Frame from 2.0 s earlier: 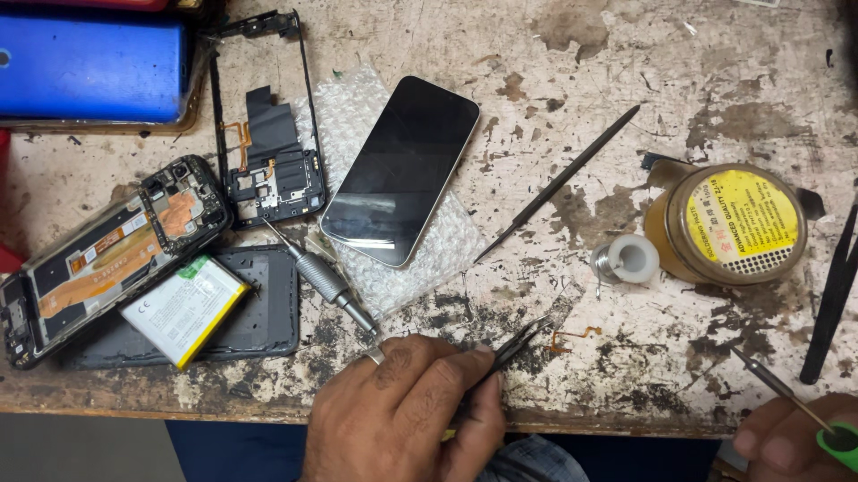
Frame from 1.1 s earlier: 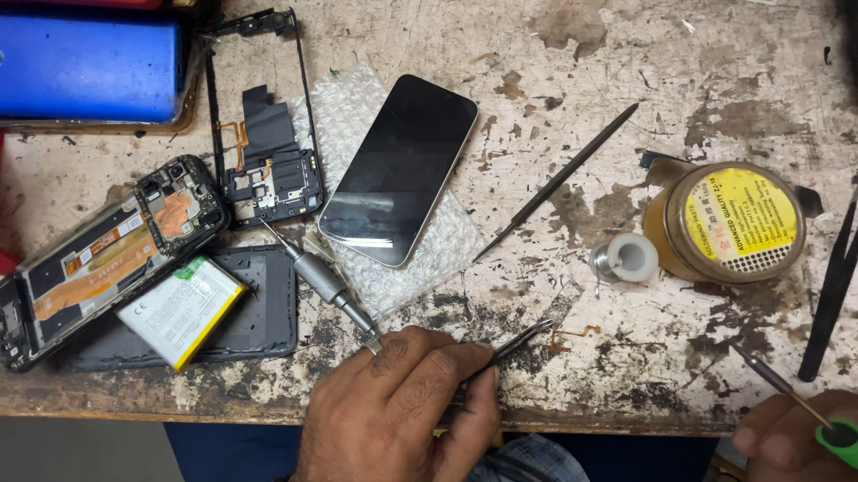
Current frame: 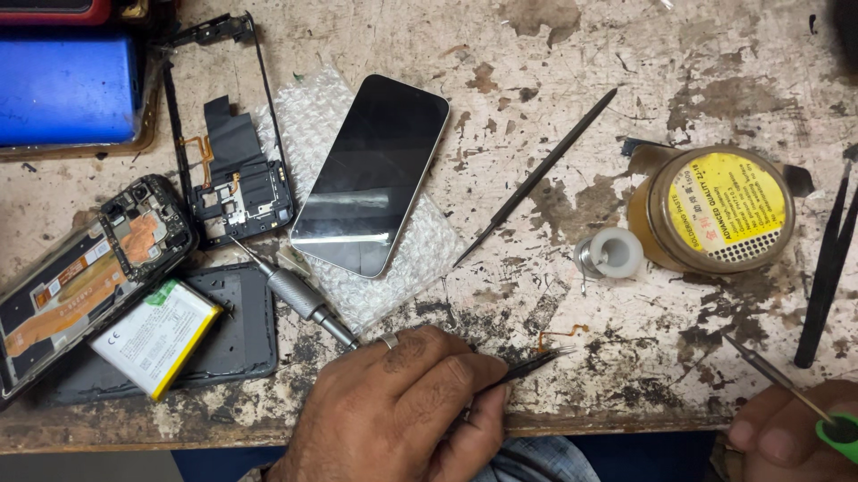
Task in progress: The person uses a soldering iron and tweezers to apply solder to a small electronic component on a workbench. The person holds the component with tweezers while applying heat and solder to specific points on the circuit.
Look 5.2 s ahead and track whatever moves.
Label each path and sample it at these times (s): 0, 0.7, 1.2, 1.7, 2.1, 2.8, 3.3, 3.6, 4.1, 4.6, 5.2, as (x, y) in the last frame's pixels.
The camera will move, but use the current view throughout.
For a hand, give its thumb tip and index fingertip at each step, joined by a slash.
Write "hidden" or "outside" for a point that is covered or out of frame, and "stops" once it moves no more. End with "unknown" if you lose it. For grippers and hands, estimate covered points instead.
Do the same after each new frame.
black curved-tip tweezers: (503, 375) (491, 369) (494, 368) (490, 375) (491, 367) (503, 359) (507, 358) (505, 349) (495, 343) (494, 352) (516, 367)
green-handled soldering iron: (838, 430) (836, 427) (830, 428) (829, 430) (820, 430) (824, 439) (826, 442) (820, 441) (816, 440) (827, 437) (833, 433)
left hand: (497, 399)/(489, 375) (476, 392)/(473, 368) (476, 393)/(476, 369) (477, 394)/(476, 369) (480, 390)/(477, 360) (495, 388)/(495, 353) (492, 387)/(498, 353) (497, 375)/(498, 342) (481, 374)/(487, 337) (478, 385)/(481, 350) (509, 393)/(505, 361)
right hand: (834, 453)/(809, 450) (831, 461)/(807, 459) (811, 453)/(792, 450) (838, 466)/(811, 430) (842, 466)/(809, 412) (848, 466)/(825, 416) (855, 471)/(825, 418) (830, 460)/(799, 433) (825, 457)/(796, 445) (841, 474)/(824, 422) (844, 466)/(823, 428)

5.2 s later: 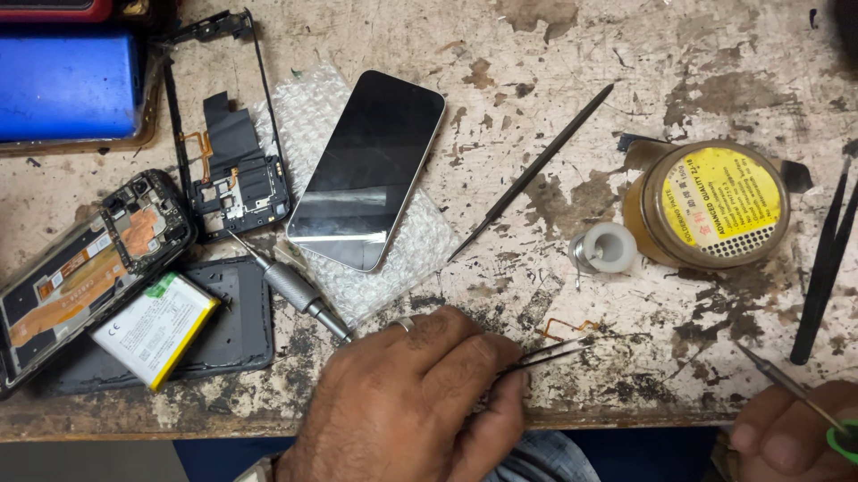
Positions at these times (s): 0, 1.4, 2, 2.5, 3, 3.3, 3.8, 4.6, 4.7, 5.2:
left hand: (507, 391)/(503, 359) (492, 390)/(494, 357) (481, 387)/(491, 350) (478, 393)/(491, 350) (484, 380)/(495, 342) (487, 389)/(492, 352) (489, 394)/(492, 354) (481, 391)/(484, 348) (483, 390)/(488, 349) (488, 385)/(497, 336)
right hand: (855, 469)/(834, 429) (850, 469)/(834, 423) (849, 473)/(831, 429) (850, 473)/(830, 433) (845, 475)/(823, 437) (848, 477)/(824, 441) (845, 476)/(819, 442) (848, 478)/(819, 450) (847, 479)/(818, 451) (840, 480)/(811, 455)

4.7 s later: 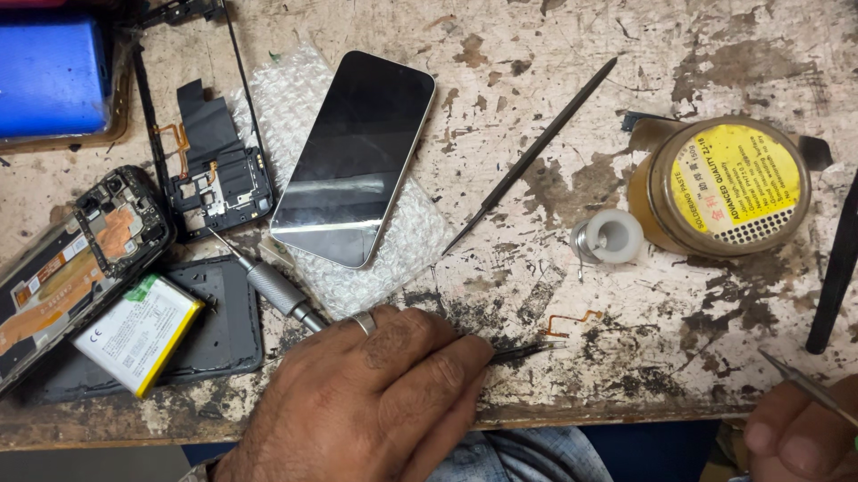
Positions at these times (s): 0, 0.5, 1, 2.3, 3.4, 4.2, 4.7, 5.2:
black curved-tip tweezers: (496, 356) (503, 350) (510, 349) (472, 270) (472, 282) stops
green-handled soldering iron: (854, 428) (854, 435) (856, 446) outside outside (763, 366) (694, 384) (696, 387)
small orange flex cable: (571, 317) (571, 317) (571, 317) (571, 317) (571, 317) (571, 317) (560, 340) (563, 343)
left hand: (474, 393)/(479, 351) (478, 389)/(487, 337) (489, 387)/(494, 337) (462, 307)/(453, 270) (516, 407)/(537, 342) (515, 427)/(528, 383) (512, 450)/(519, 392) (515, 444)/(513, 394)
right hand: outside/(830, 436) (853, 466)/(823, 441) (855, 466)/(820, 445) outside/(822, 446) (849, 455)/(857, 429) (662, 407)/(663, 384) (618, 391)/(622, 398) (620, 395)/(622, 406)

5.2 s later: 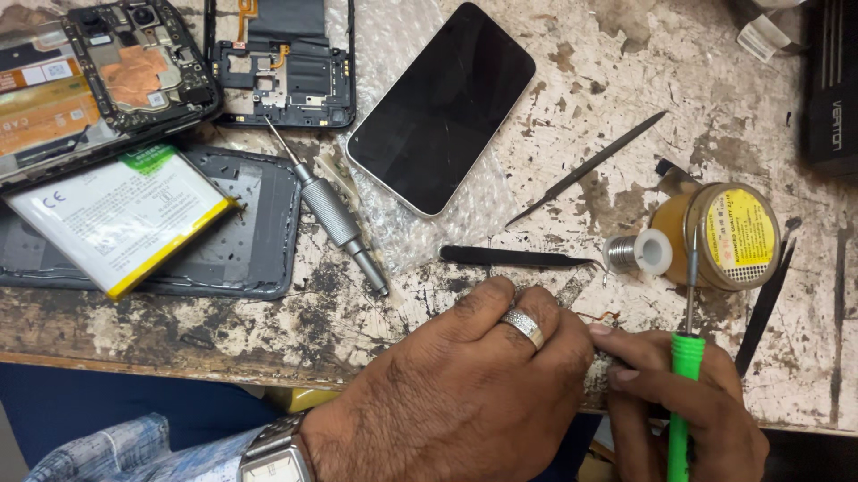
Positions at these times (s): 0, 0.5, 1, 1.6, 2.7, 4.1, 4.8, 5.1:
green-handled soldering iron: (688, 356) (698, 364) (682, 365) (672, 361) (672, 353) (669, 365) (659, 355) (704, 353)
small orange flex cable: (595, 317) (596, 315) (596, 314) (594, 315) (595, 313) (594, 312) (599, 308) (614, 307)
left hand: (554, 402)/(540, 361) (551, 399)/(544, 358) (554, 405)/(539, 358) (555, 396)/(531, 356) (552, 389)/(534, 350) (549, 395)/(543, 349) (556, 402)/(552, 370) (562, 398)/(568, 362)
right hand: (608, 369)/(635, 370) (613, 371)/(641, 373) (622, 384)/(620, 383) (642, 412)/(622, 381) (665, 407)/(635, 378) (661, 423)/(636, 384) (651, 408)/(633, 383) (674, 410)/(649, 397)

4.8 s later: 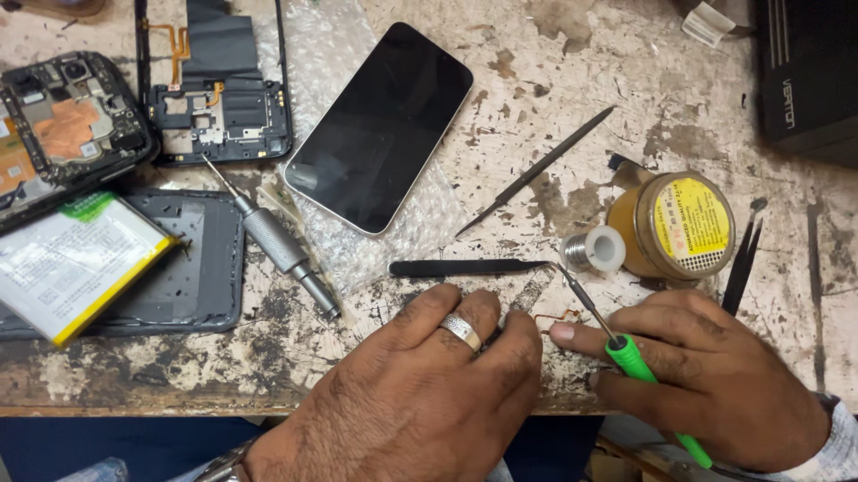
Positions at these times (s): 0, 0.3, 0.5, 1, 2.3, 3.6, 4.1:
green-handled soldering iron: (626, 355) (668, 351) (743, 346) (638, 305) (647, 288) (675, 315) (778, 278)
left hand: (516, 415)/(514, 381) (521, 411)/(529, 373) (525, 400)/(540, 353) (505, 424)/(503, 378) (508, 420)/(497, 375) (517, 407)/(500, 374) (505, 382)/(517, 339)
right hand: (622, 408)/(603, 385) (643, 410)/(618, 398) (636, 388)/(663, 367) (556, 346)/(603, 331) (566, 345)/(615, 319) (572, 344)/(636, 342) (651, 282)/(727, 282)

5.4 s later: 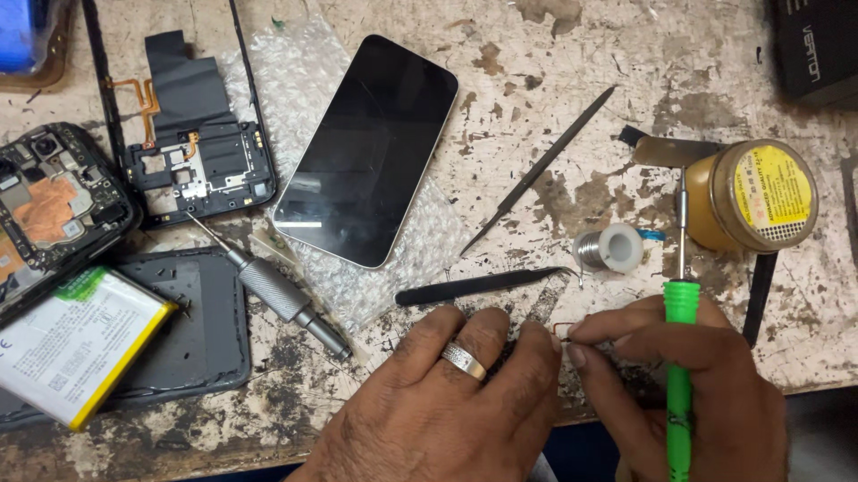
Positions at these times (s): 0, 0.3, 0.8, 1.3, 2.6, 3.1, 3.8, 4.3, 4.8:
green-handled soldering iron: (681, 307) (668, 302) (667, 297) (672, 296) (657, 371) (651, 369) (648, 365) (645, 375) (634, 370)
left hand: (534, 425)/(532, 394) (531, 425)/(529, 384) (523, 436)/(528, 380) (525, 436)/(528, 382) (545, 449)/(532, 390) (513, 457)/(505, 393) (531, 441)/(532, 381) (538, 446)/(528, 382) (546, 441)/(543, 382)
right hand: (581, 354)/(636, 339) (576, 351)/(624, 338) (579, 352)/(636, 337) (581, 351)/(643, 336) (613, 434)/(640, 433) (639, 451)/(619, 413) (642, 466)/(617, 412) (616, 451)/(627, 418) (610, 449)/(616, 411)

